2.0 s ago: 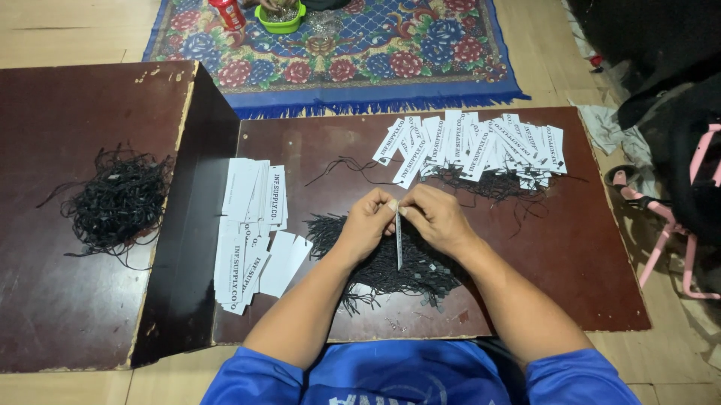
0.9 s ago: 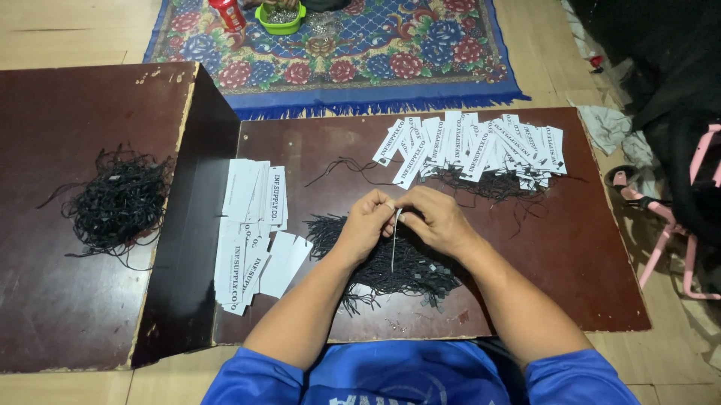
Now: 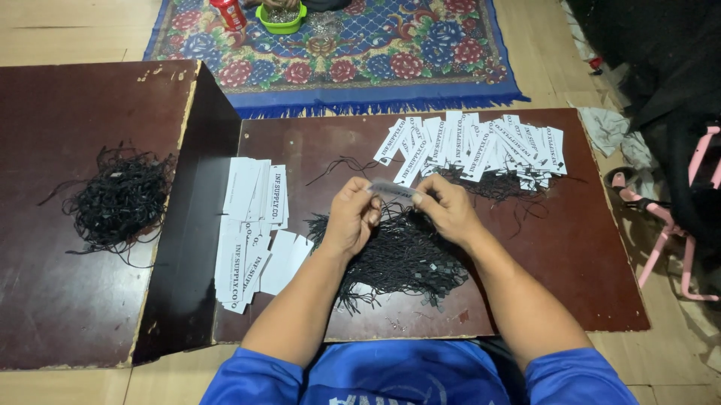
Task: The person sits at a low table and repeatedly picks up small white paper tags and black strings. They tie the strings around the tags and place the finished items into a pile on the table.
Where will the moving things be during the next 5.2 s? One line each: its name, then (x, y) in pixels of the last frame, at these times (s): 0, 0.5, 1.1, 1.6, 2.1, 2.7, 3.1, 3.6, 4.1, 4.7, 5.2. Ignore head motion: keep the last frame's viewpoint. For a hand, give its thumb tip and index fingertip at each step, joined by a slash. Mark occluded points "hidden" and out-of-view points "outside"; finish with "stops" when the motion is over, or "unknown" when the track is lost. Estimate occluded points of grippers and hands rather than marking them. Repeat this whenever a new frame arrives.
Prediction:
white paper tag with black string: (392, 190) (412, 158) (443, 141) (518, 121) (540, 141) (542, 147) stops
black string: hidden hidden hidden hidden hidden hidden hidden (434, 206) (411, 209) (425, 181) (429, 178)
left hand: (372, 189)/(369, 188) (387, 202)/(384, 204) (379, 201)/(376, 207) (376, 194)/(377, 187) (375, 193)/(375, 186) (373, 194)/(374, 187) (377, 197)/(378, 190) (387, 202)/(389, 196) (407, 220)/(410, 196) (384, 197)/(391, 199) (370, 189)/(377, 188)
right hand: (415, 196)/(419, 198) (427, 184)/(427, 187) (458, 166)/(456, 169) (529, 152)/(535, 143) (537, 161)/(535, 164) (444, 201)/(438, 198) (442, 216)/(442, 212) (442, 209)/(444, 206) (427, 204)/(419, 205) (465, 175)/(466, 166) (491, 171)/(490, 164)

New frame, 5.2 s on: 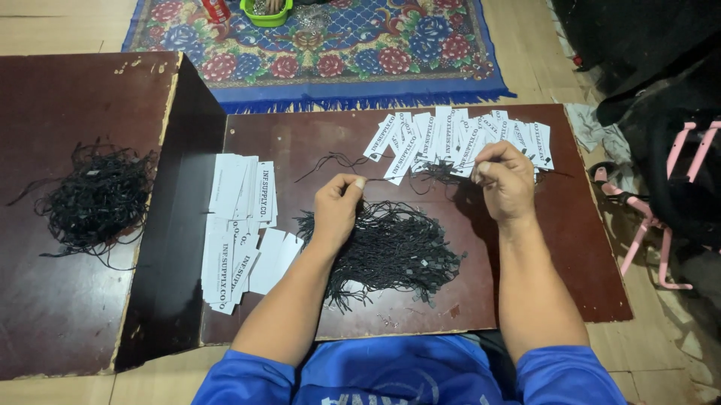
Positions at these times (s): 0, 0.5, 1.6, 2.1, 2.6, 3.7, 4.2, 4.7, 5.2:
black string: (419, 173) (401, 198) (390, 203) stops
left hand: (360, 185)/(367, 184) (381, 198)/(384, 194) (385, 202)/(386, 208) (287, 176)/(272, 175) (246, 189)/(224, 180) (247, 192)/(233, 186) (235, 189)/(236, 196) (246, 195)/(232, 186) (220, 183)/(216, 172)
right hand: (480, 167)/(480, 159) (423, 198)/(419, 191) (392, 204)/(394, 207) (394, 199)/(395, 200) (391, 203)/(392, 205) stops

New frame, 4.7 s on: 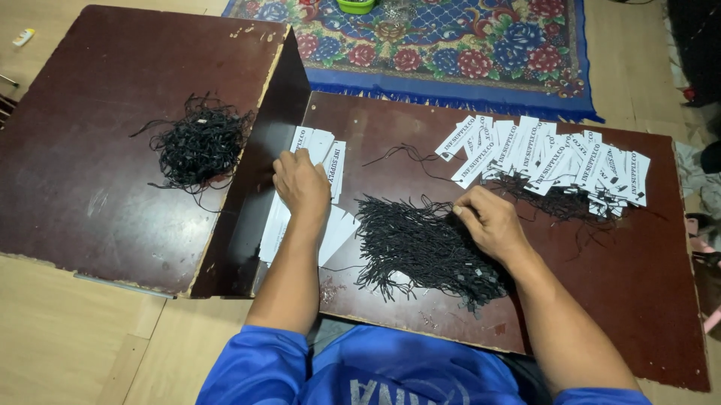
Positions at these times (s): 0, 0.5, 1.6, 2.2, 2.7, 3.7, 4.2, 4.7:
white paper tag: (302, 139) (299, 135) (339, 146) (453, 189) (457, 200) (433, 228) (442, 233) (442, 235)
black string: (452, 207) (451, 207) (452, 207) (467, 196) (465, 203) (453, 207) stops
left hand: (317, 169)/(307, 158) (297, 153)/(296, 142) (333, 155)/(332, 157) (445, 198)/(458, 180) (454, 204)/(464, 190) (449, 200)/(451, 202) stops
right hand: (456, 207)/(456, 210) (455, 207)/(457, 209) (456, 206)/(457, 208) (473, 192)/(471, 195) (467, 194)/(466, 198) (457, 204)/(458, 209) stops

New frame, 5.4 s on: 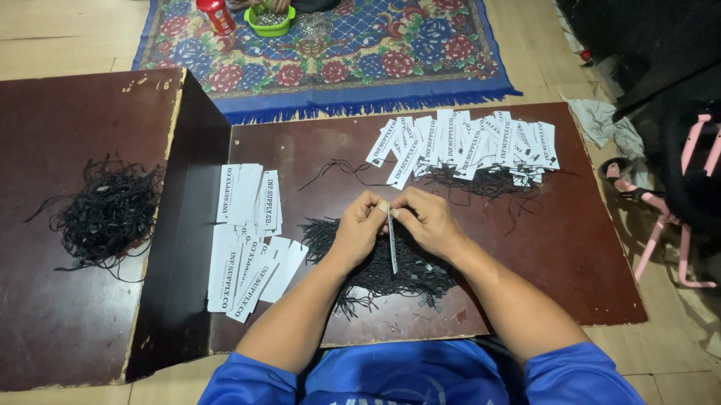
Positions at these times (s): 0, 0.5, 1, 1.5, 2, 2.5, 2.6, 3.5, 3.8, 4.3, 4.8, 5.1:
white paper tag: (392, 242) (389, 243) (386, 243) (385, 243) (377, 234) (376, 232) (375, 229) (414, 153) (420, 151) (430, 143) (503, 117) (554, 123)
black string: (391, 211) (390, 212) (387, 210) (387, 209) (384, 206) (382, 203) (381, 201) (400, 190) (417, 200) (431, 197) (501, 175) (539, 172)
left hand: (385, 205)/(388, 210) (384, 205)/(387, 212) (384, 204)/(386, 210) (383, 202)/(386, 209) (375, 200)/(378, 206) (369, 197)/(372, 203) (367, 195)/(372, 201) (360, 189)/(361, 194) (344, 181)/(347, 187) (318, 174)/(320, 181) (357, 189)/(359, 194) (359, 190)/(362, 196)
right hand: (394, 208)/(393, 211) (394, 211)/(391, 206) (392, 213)/(384, 206) (392, 213)/(388, 209) (398, 209)/(395, 206) (398, 209)/(396, 207) (399, 209)/(397, 207) (429, 177)/(429, 180) (434, 174)/(432, 177) (440, 170)/(440, 172) (507, 149)/(515, 141) (560, 148)/(559, 139)

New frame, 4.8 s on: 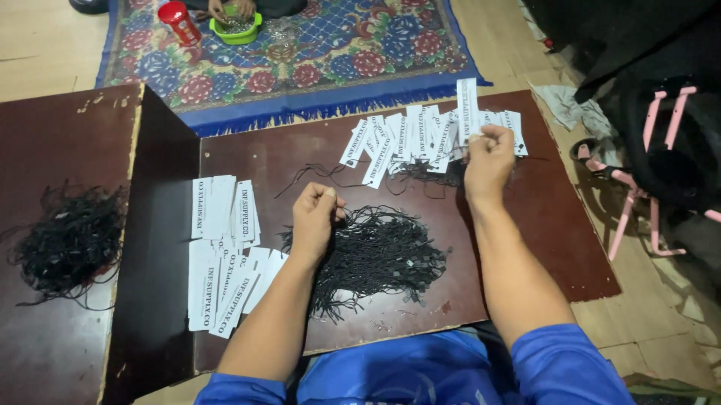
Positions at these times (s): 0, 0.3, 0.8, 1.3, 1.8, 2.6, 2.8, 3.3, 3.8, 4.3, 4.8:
white paper tag: (467, 110) (516, 113) (512, 127) (512, 133) stops
black string: (471, 166) (507, 161) (508, 161) (516, 163) (516, 163) (516, 163) hidden hidden hidden hidden hidden
black string: hidden hidden hidden hidden (381, 209) (380, 205) (376, 210) (382, 205) (375, 211) (379, 195) (380, 201)
left hand: (332, 192)/(335, 198) (334, 193)/(338, 199) (334, 193)/(338, 198) (346, 205)/(348, 200) (359, 215)/(362, 207) (369, 222)/(367, 217) (380, 222)/(373, 189) (370, 211)/(368, 214) (373, 212)/(373, 211) (359, 204)/(362, 207) (363, 208)/(364, 200)
right hand: (475, 141)/(483, 133) (525, 136)/(523, 127) (506, 147)/(511, 150) (403, 190)/(399, 188) (385, 209)/(392, 206) (395, 196)/(392, 193) (386, 203)/(382, 203) (402, 192)/(395, 188) (378, 207)/(378, 214) (402, 186)/(401, 196) (395, 187)/(394, 183)

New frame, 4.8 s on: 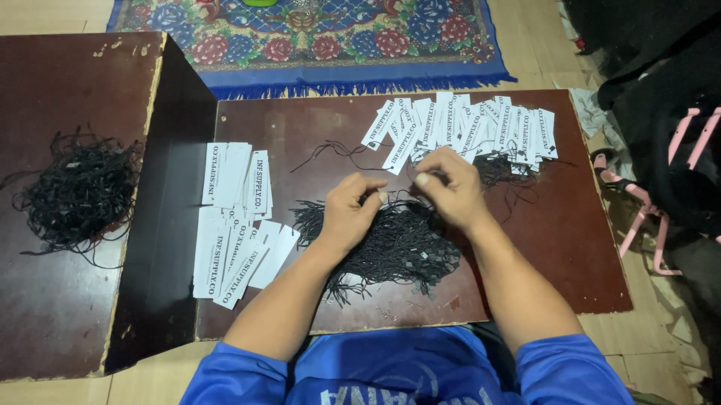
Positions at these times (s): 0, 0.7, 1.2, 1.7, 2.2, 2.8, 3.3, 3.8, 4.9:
black string: (402, 188) (389, 199) (407, 169) (392, 170) (412, 185) (406, 187) (407, 187) (406, 186) (395, 195)
white paper tag: (214, 173) (214, 173) (214, 173) (214, 173) (214, 173) (214, 173) (212, 159) (208, 161) (382, 205)
left hand: (384, 193)/(386, 186) (387, 199)/(389, 185) (361, 179)/(364, 167) (351, 171)/(349, 164) (306, 188)/(300, 183) (238, 178)/(221, 176) (244, 175)/(225, 172) (224, 173)/(223, 176) (376, 188)/(378, 181)
right hand: (419, 175)/(419, 172) (390, 204)/(390, 206) (453, 151)/(449, 154) (429, 164)/(428, 168) (422, 169)/(422, 176) (412, 174)/(412, 180) (411, 174)/(412, 179) (410, 175)/(410, 179) (395, 189)/(395, 194)

